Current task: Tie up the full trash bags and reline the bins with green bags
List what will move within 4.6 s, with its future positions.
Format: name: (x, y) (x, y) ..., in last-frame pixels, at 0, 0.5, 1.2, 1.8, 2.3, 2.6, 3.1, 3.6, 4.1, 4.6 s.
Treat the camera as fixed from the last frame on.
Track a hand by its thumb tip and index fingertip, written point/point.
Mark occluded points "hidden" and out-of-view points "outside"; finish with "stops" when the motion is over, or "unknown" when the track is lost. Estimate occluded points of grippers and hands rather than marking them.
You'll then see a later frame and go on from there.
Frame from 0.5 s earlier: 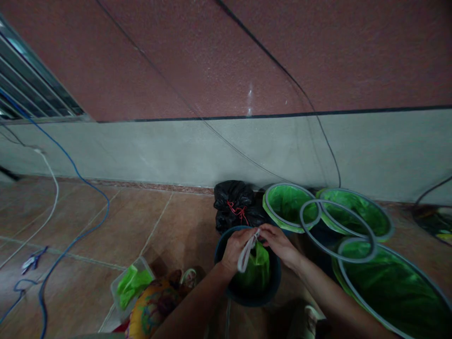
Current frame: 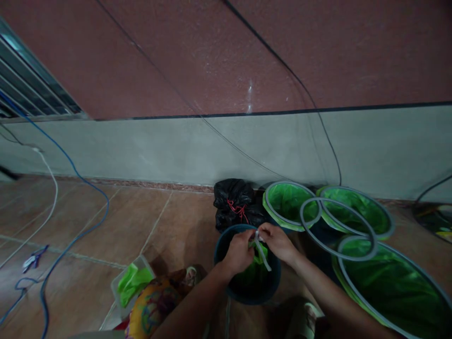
left hand: (249, 250)/(258, 235) (256, 252)/(261, 238) (243, 230)/(248, 238) (250, 241)/(251, 250) (258, 249)/(261, 262) (255, 242)/(255, 253) (254, 251)/(256, 249) (247, 246)/(254, 243) (245, 244)/(254, 244) (251, 239)/(250, 236)
right hand: (259, 232)/(258, 236) (261, 228)/(261, 227) (258, 244)/(261, 252) (257, 246)/(256, 254) (252, 237)/(249, 232) (256, 244)/(258, 251) (260, 250)/(261, 254) (254, 245)/(252, 247) (251, 247)/(247, 250) (248, 242)/(251, 247)

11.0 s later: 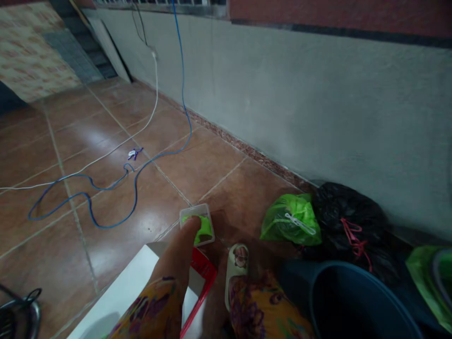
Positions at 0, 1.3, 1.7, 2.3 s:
empty green bin liner: (202, 229) hidden outside outside
left hand: (209, 215)/(205, 213) outside (337, 303)/(340, 283) outside

